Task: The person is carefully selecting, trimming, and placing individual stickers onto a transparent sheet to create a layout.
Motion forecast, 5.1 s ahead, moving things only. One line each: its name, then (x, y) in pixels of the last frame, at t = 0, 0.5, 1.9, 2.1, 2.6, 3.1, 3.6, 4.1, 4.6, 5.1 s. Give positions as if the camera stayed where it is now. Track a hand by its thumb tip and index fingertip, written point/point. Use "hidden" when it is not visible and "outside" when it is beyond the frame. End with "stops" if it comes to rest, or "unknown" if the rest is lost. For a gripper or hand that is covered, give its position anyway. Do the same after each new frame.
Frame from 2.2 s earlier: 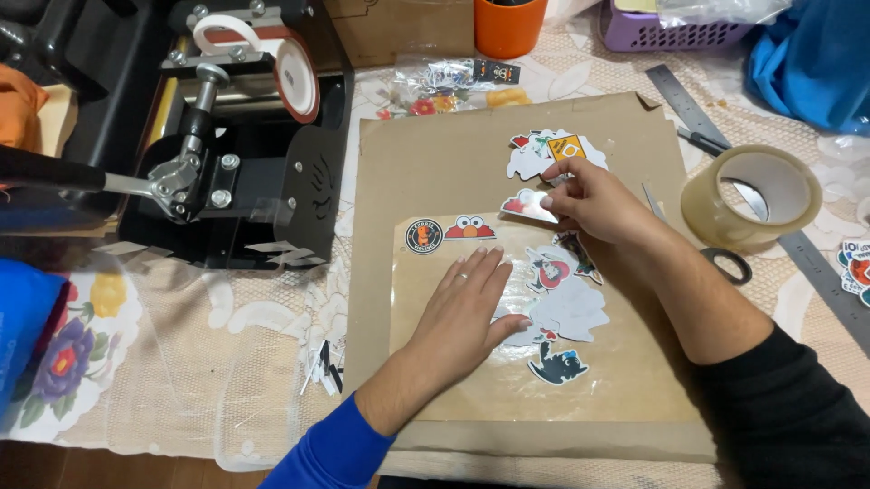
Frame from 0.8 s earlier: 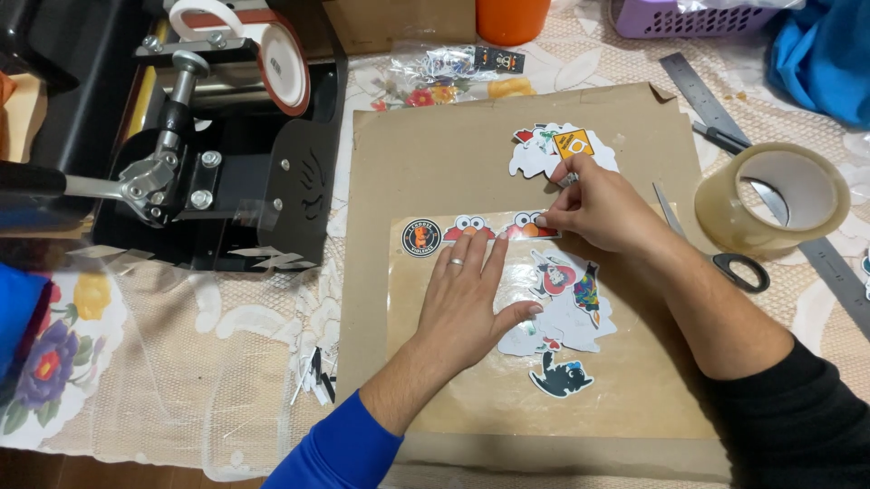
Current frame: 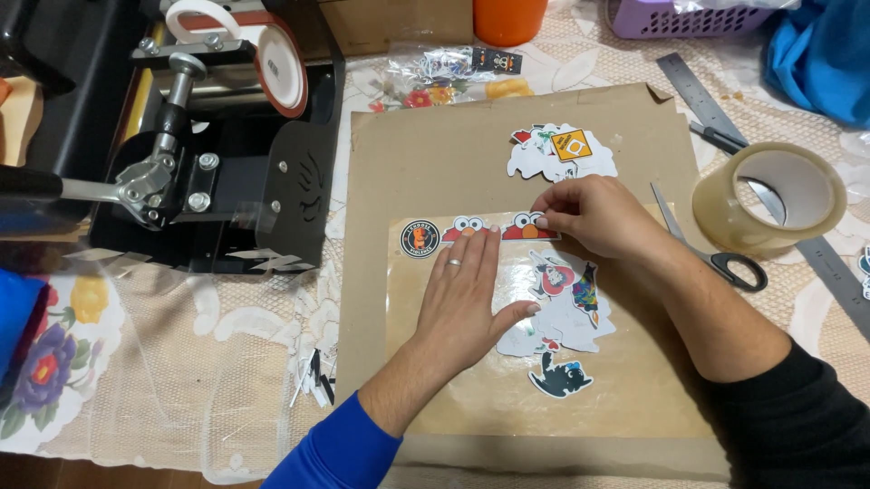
red Elmo sticker: (529, 228) (542, 216) (413, 395) (413, 395) (408, 393) (415, 394) stops
red Elmo sticker: (468, 227) (468, 227) (468, 227) (468, 227) (468, 227) (468, 227) (468, 227) (466, 218) (466, 205) (469, 244)
left hand: (539, 301)/(495, 233) (418, 308)/(426, 283) (383, 431)/(385, 413) (391, 438)/(384, 410) (438, 451)/(408, 392) (446, 456)/(412, 389) (457, 297)/(457, 245) (468, 307)/(456, 185) (469, 306)/(455, 181) (428, 232)/(450, 245)
right hand: (542, 224)/(538, 217) (569, 208)/(566, 209) (441, 374)/(436, 344) (439, 376)/(436, 344) (436, 383)/(430, 346) (427, 382)/(432, 352) (499, 242)/(497, 203) (494, 226)/(491, 219) (480, 203)/(489, 196) (493, 249)/(488, 244)

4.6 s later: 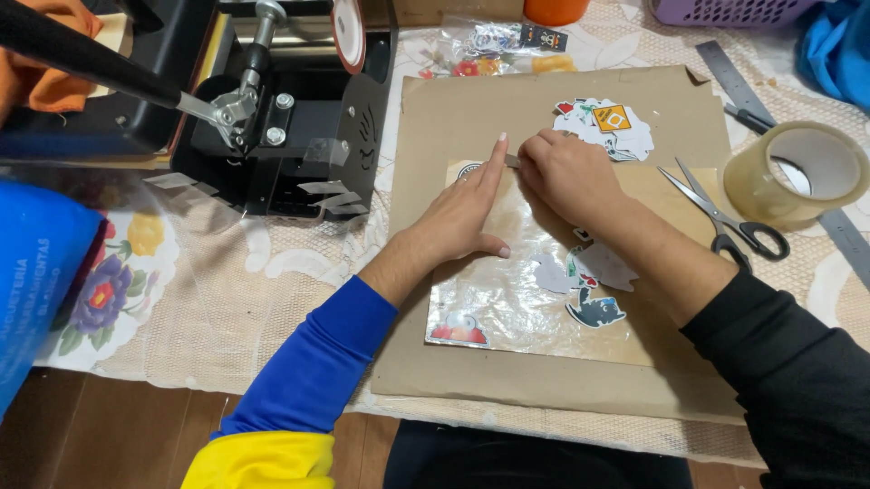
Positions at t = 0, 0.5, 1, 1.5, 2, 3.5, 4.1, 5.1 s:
red Elmo sticker: (513, 162) (531, 177) (518, 328) (524, 335) stops
left hand: (507, 257)/(507, 136) (482, 179)/(497, 196) (496, 328)/(500, 329) (483, 374)/(482, 352) (512, 396)/(489, 344) (529, 407)/(507, 334) (362, 257)/(368, 243) (306, 126)/(324, 140)
right hand: (522, 164)/(531, 160) (546, 191)/(542, 186) (537, 326)/(530, 310) (539, 329)/(538, 299) (542, 331)/(542, 294) (534, 326)/(540, 305) (630, 277)/(632, 247) (628, 268)/(625, 251)

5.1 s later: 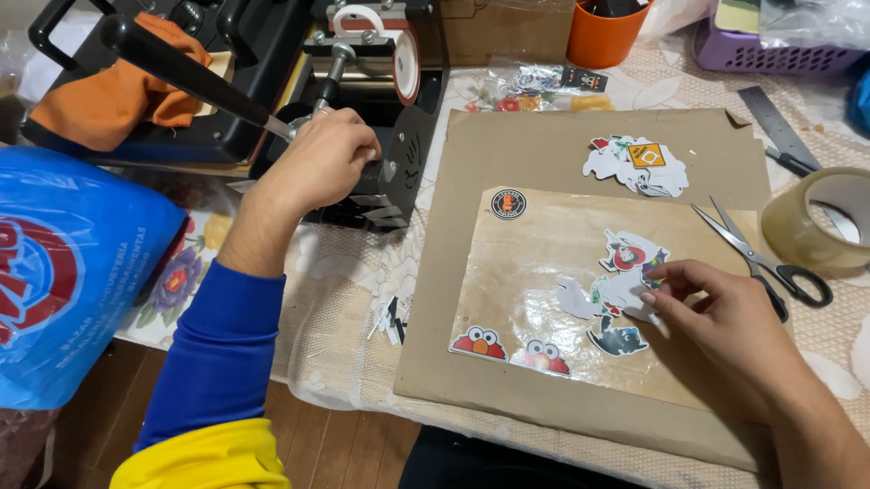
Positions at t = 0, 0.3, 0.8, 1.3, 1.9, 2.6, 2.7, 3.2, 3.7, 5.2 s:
strip of clear tape: hidden hidden (624, 235) (660, 224) (693, 246) (679, 242) (679, 247) (672, 258) (662, 261) (666, 225)
left hand: (361, 148)/(374, 161) (372, 151)/(365, 161) (595, 228)/(586, 233) (627, 205)/(623, 229) (604, 232)/(605, 234) (658, 262)/(643, 262) (634, 248)/(648, 250) (643, 249)/(651, 192) (638, 264)/(649, 244) (652, 224)/(659, 212)
right hand: (651, 300)/(650, 284) (651, 300)/(649, 284) (692, 263)/(707, 238) (669, 232)/(684, 230) (748, 258)/(739, 257) (699, 251)/(697, 256) (709, 255)/(719, 252) (692, 276)/(719, 251) (719, 282)/(712, 271) (690, 241)/(690, 234)

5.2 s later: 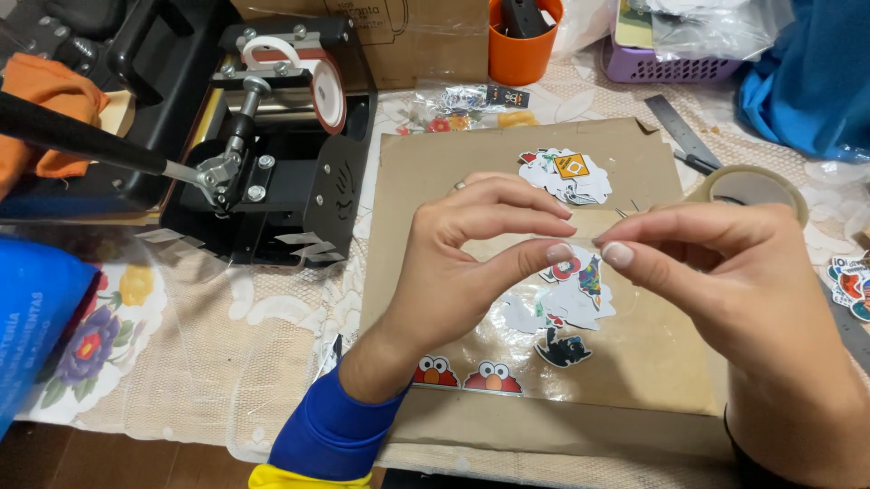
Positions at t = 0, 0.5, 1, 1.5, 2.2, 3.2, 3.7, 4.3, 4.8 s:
black-handled scissors: (655, 240) (655, 240) (679, 256) (684, 257) (616, 333) (610, 309) (680, 260) (665, 235) (665, 235)
strip of clear tape: (583, 244) (569, 207) (583, 247) (590, 265) (607, 270) (626, 203) (536, 174) (479, 213) hidden
left hand: (567, 248)/(571, 235) (544, 217)/(543, 208) (565, 259)/(563, 238) (572, 267)/(575, 251) (591, 275)/(591, 260) (584, 245)/(602, 206) (526, 241)/(512, 177) (496, 285)/(469, 216) (465, 265)/(437, 208)
right hand: (609, 256)/(609, 247) (698, 202)/(724, 131) (709, 284)/(688, 254) (701, 292)/(708, 273) (539, 370)/(575, 332) (588, 304)/(608, 284) (693, 302)/(683, 284) (591, 227)/(584, 200) (589, 179)/(585, 158)

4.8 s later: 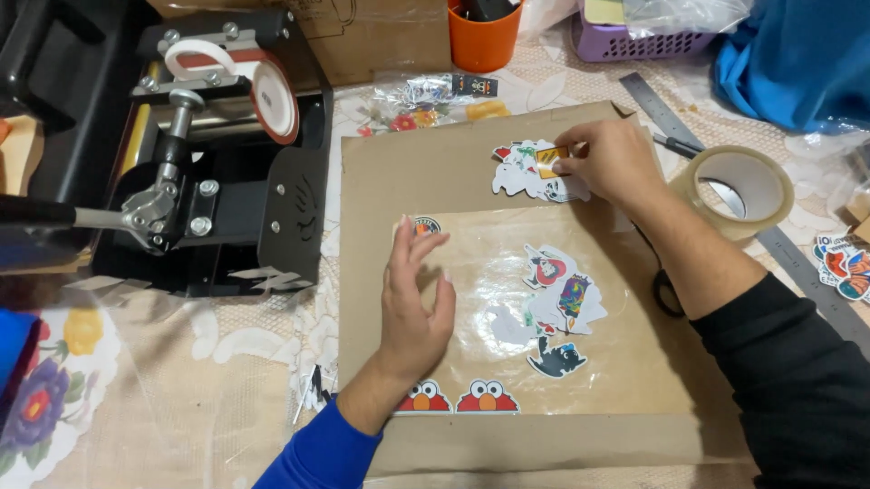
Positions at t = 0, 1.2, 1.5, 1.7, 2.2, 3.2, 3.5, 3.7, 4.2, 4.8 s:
yellow square sign sticker: (552, 163) (525, 344) (525, 334) (527, 337) (532, 339) (527, 349) (514, 330) (490, 274) (457, 227) (456, 227)
left hand: (441, 279)/(404, 222) (512, 356)/(475, 382) (502, 369)/(483, 382) (507, 361)/(487, 372) (483, 386)/(489, 377) (478, 432)/(482, 428) (494, 336)/(422, 302) (498, 305)/(389, 230) (462, 280)/(404, 216) (463, 278)/(411, 214)
right hand: (565, 168)/(559, 146) (588, 385)/(561, 364) (573, 387)/(547, 365) (566, 395)/(547, 372) (564, 394)/(545, 373) (570, 403)/(548, 385) (549, 322)/(547, 323) (518, 257)/(512, 248) (476, 216)/(477, 191) (476, 216)/(481, 191)

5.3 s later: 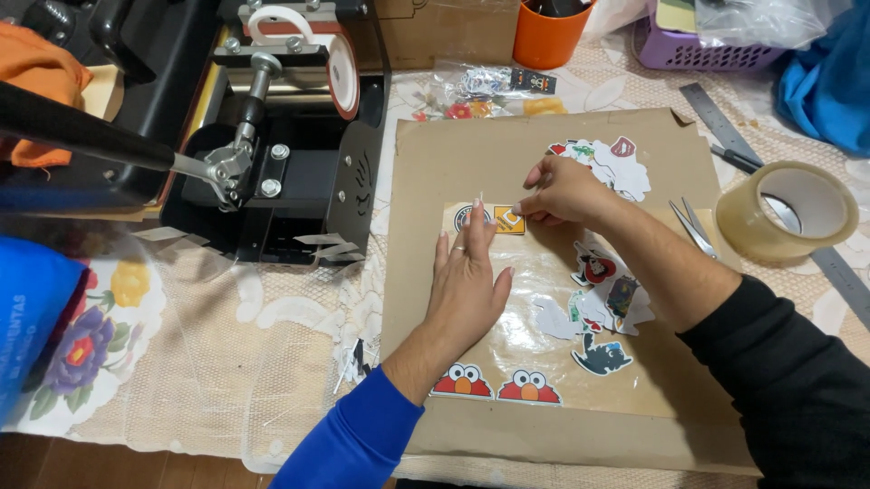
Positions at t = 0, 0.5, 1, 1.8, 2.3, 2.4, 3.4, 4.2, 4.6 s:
black-handled scissors: (710, 250) (710, 250) (710, 250) (725, 246) (632, 342) (635, 341) (610, 325) (722, 254) (728, 263)
left hand: (509, 273)/(476, 204) (508, 273)/(482, 207) (506, 269)/(488, 210) (493, 250)/(504, 239) (588, 308)/(604, 289) (593, 306)/(616, 293) (583, 311)/(582, 289) (515, 257)/(509, 221) (483, 257)/(459, 218)
right hand: (520, 214)/(527, 191) (519, 228)/(528, 199) (515, 213)/(521, 197) (722, 291)/(728, 245) (602, 406)/(617, 345) (603, 400)/(619, 342) (625, 359)/(621, 322) (739, 275)/(725, 287) (635, 320)/(609, 296)

